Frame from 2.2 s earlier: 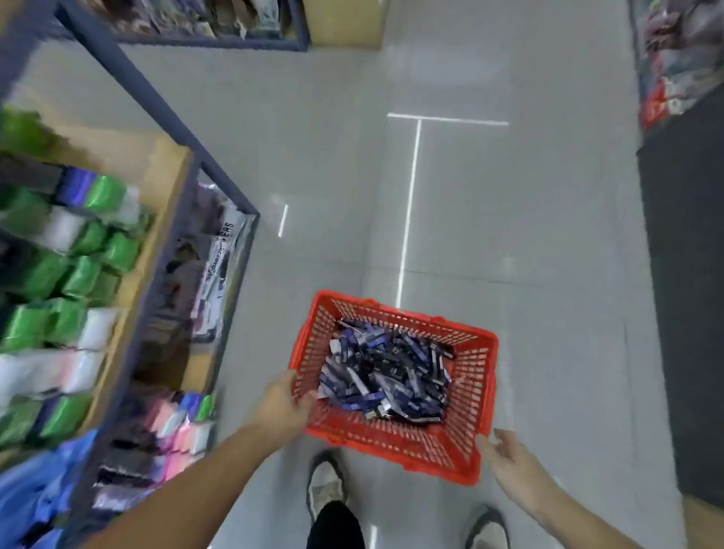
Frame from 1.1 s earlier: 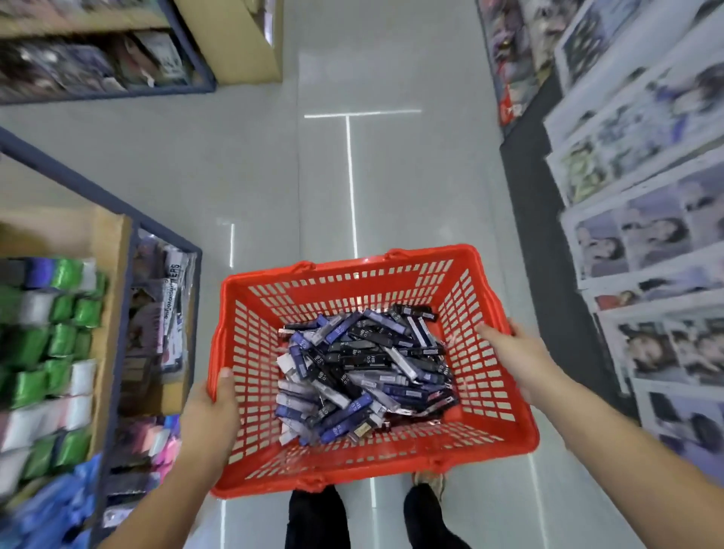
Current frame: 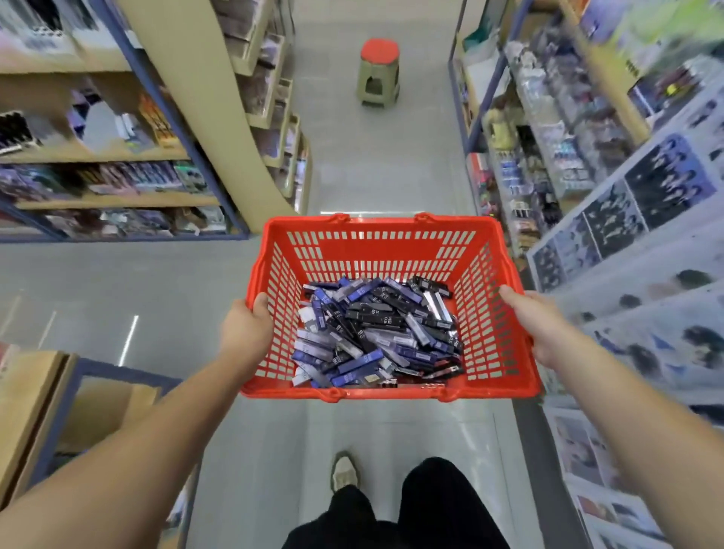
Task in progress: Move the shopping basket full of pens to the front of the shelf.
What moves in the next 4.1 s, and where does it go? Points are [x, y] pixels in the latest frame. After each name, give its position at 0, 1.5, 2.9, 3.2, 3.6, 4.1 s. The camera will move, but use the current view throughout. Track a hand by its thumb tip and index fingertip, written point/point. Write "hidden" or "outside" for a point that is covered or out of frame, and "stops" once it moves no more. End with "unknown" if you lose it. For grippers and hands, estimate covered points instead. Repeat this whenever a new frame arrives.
red shopping basket of pens: [387, 315] [412, 1] outside outside outside outside
left hand: [261, 290]/[258, 312] outside/[346, 1] outside outside outside outside
right hand: [498, 285]/[497, 301] outside outside outside outside outside

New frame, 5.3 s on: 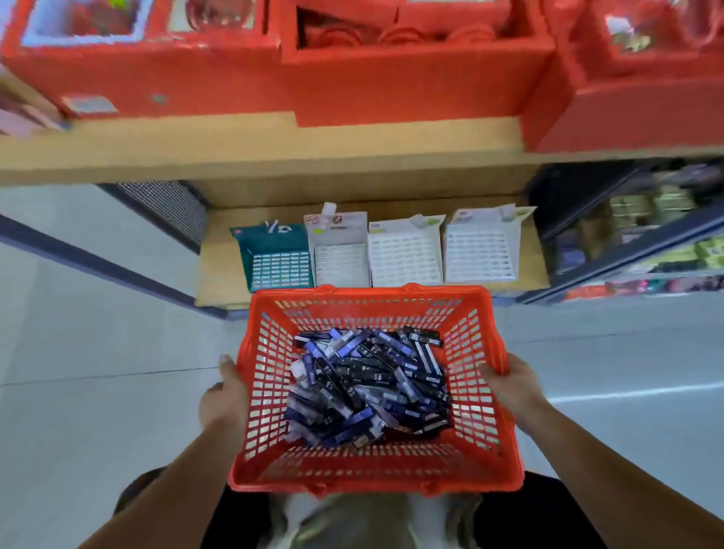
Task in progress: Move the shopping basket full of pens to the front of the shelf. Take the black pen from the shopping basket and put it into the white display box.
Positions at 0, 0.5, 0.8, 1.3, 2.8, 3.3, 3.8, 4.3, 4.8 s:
red shopping basket of pens: [373, 388] [375, 376] [380, 374] [381, 365] stops
bunch of black pen cases: hidden hidden hidden hidden hidden [405, 333] [414, 319] [449, 290] [459, 280]
slim blue pen case: hidden hidden hidden hidden hidden hidden [421, 342] [450, 314] [459, 307]
left hand: [223, 355]/[245, 395] [280, 358]/[290, 378] [302, 368]/[299, 383] [349, 390]/[339, 369] [356, 356]/[360, 359] [365, 350]/[368, 355] [398, 301]/[394, 317] [404, 272]/[405, 274] [407, 287]/[403, 275]
right hand: [481, 370]/[482, 365] [452, 358]/[457, 362] [454, 356]/[461, 360] [433, 380]/[442, 365] [382, 348]/[391, 335] [392, 335]/[394, 334] [394, 328]/[395, 329] [429, 282]/[425, 287] [436, 281]/[435, 280]

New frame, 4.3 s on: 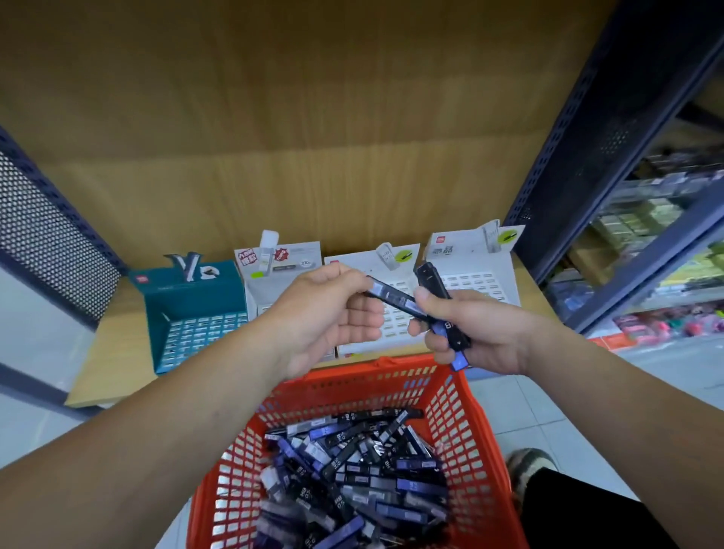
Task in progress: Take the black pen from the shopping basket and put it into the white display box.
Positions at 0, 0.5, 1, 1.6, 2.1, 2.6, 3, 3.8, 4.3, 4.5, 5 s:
bunch of black pen cases: [442, 308] [454, 292] [478, 274] [467, 288] [474, 295] [496, 271] [496, 278] [493, 288] [481, 287] [466, 282] [476, 265]
slim black pen case: [398, 300] [389, 299] [407, 281] [435, 266] [434, 277] [437, 274] stops
slim blue pen case: [451, 346] [463, 334] [477, 301] [465, 318] [469, 315] [475, 285] [455, 263] [447, 272] stops
left hand: [370, 282]/[372, 286] [377, 306]/[369, 292] [392, 278]/[390, 270] [431, 261]/[436, 256] [427, 267]/[431, 275] [452, 280]/[450, 279] [437, 258]/[446, 255] [440, 262]/[446, 268] [463, 265]/[463, 275] [454, 262]/[445, 270] [419, 268]/[419, 261]
right hand: [410, 296]/[406, 313] [420, 298]/[419, 298] [455, 276]/[457, 277] [455, 288]/[460, 301] [459, 292]/[458, 295] [476, 265]/[468, 271] [479, 267]/[475, 278] [478, 288]/[480, 302] [469, 283]/[471, 295] [453, 281]/[452, 291] [458, 271]/[456, 276]

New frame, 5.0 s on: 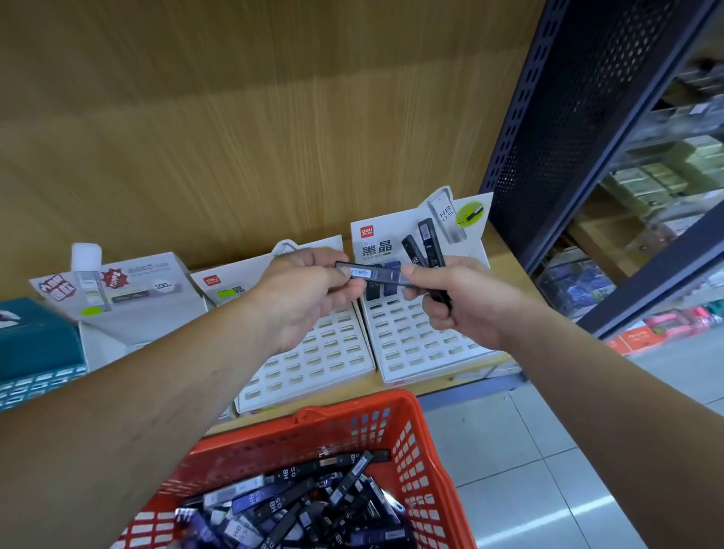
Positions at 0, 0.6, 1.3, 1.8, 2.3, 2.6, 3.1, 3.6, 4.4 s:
bunch of black pen cases: [430, 263] [438, 236] [393, 268] [387, 268] [408, 290] [414, 297] hidden hidden hidden
slim black pen case: [373, 273] [391, 270] [382, 291] [370, 290] stops
slim black pen case: hidden hidden hidden hidden hidden hidden [437, 296] [433, 301] [377, 288]
left hand: [346, 276]/[347, 264] [353, 282]/[362, 290] [380, 324]/[363, 327] [377, 334]/[357, 334] [379, 255]/[381, 279] [392, 281]/[388, 276] [364, 288]/[358, 285] [367, 292]/[375, 287] [365, 283]/[363, 280]
right hand: [403, 275]/[403, 282] [417, 251]/[422, 270] [391, 281]/[390, 283] [374, 279]/[384, 271] [399, 271]/[397, 306] [396, 286]/[390, 309] [431, 293]/[420, 308] [434, 309]/[423, 311] [418, 288]/[429, 300]

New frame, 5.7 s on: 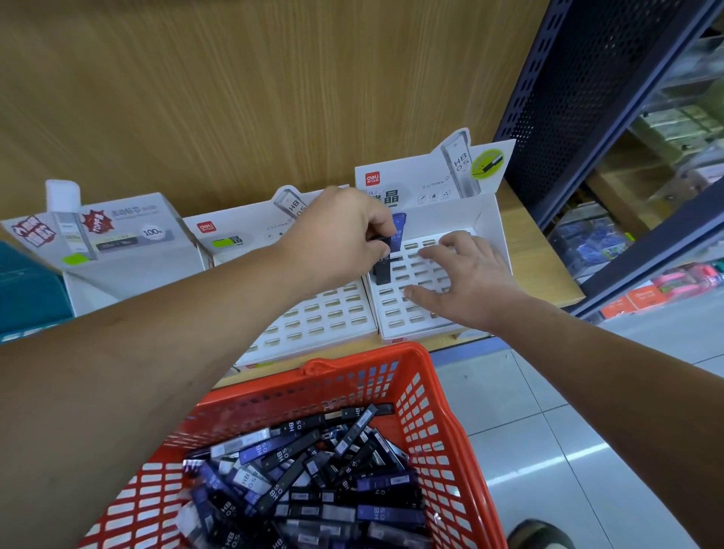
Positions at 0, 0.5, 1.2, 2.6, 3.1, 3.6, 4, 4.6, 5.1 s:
slim black pen case: [382, 249] [381, 254] [383, 268] stops
bunch of grey and black pen cases: hidden hidden hidden hidden [291, 472] outside outside [214, 497] [259, 299]
slim black pen case: hidden hidden hidden hidden [215, 504] outside [69, 270] [109, 214] [176, 350]
slim black pen case: hidden hidden hidden hidden hidden outside [120, 305] [146, 257] [199, 389]
translucent grey pen case: hidden hidden hidden hidden hidden outside [135, 356] [159, 296] [180, 425]
left hand: [382, 246]/[390, 240] [376, 261]/[388, 236] outside/[240, 492] [255, 511]/[231, 506] [218, 525]/[205, 507] outside [79, 304]/[115, 377] [117, 257]/[138, 300] [184, 379]/[154, 394]
right hand: [405, 285]/[419, 247] [396, 291]/[416, 274] [310, 533]/[328, 440] [331, 496]/[338, 465] [283, 507]/[296, 521] outside outside [159, 519]/[170, 510] [196, 327]/[209, 311]

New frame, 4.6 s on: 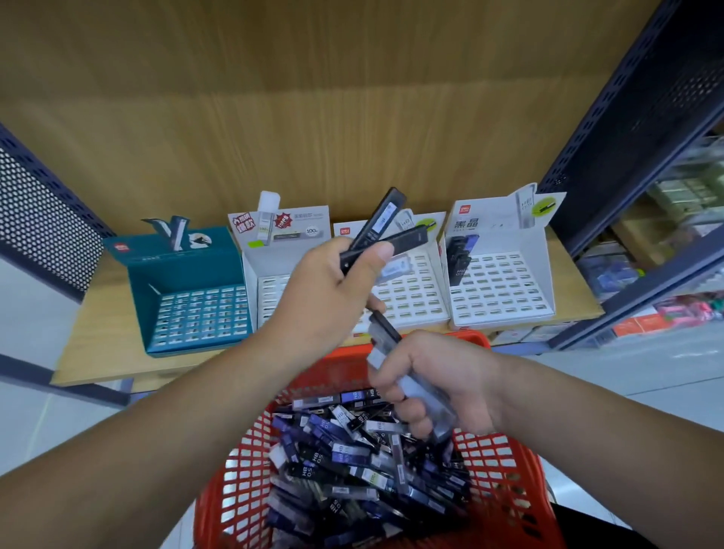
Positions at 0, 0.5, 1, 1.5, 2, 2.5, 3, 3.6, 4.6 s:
bunch of grey and black pen cases: [409, 379] [442, 276] [483, 293] [584, 302] [558, 305] [525, 271] [537, 286] [548, 286] [548, 288]
slim black pen case: [377, 223] [389, 300] [418, 281] [519, 259] [506, 274] [433, 238] [459, 277] [471, 279] [471, 276]
slim black pen case: [390, 247] [401, 322] hidden hidden hidden [480, 245] [493, 279] [500, 274] [472, 286]
translucent grey pen case: [394, 268] [389, 340] [410, 311] [514, 285] [499, 293] [481, 253] [494, 289] [505, 284] [506, 282]
left hand: [384, 245]/[372, 270] [403, 313]/[364, 325] [439, 268]/[409, 285] [541, 220]/[514, 254] [485, 244]/[483, 269] [419, 211]/[420, 231] [448, 268]/[451, 277] [477, 255]/[463, 278] [460, 275]/[463, 267]
right hand: [375, 390]/[388, 382] [409, 287]/[405, 281] [433, 312]/[451, 340] [537, 267]/[516, 283] [517, 285]/[510, 310] [492, 249]/[494, 255] [511, 276]/[513, 282] stops

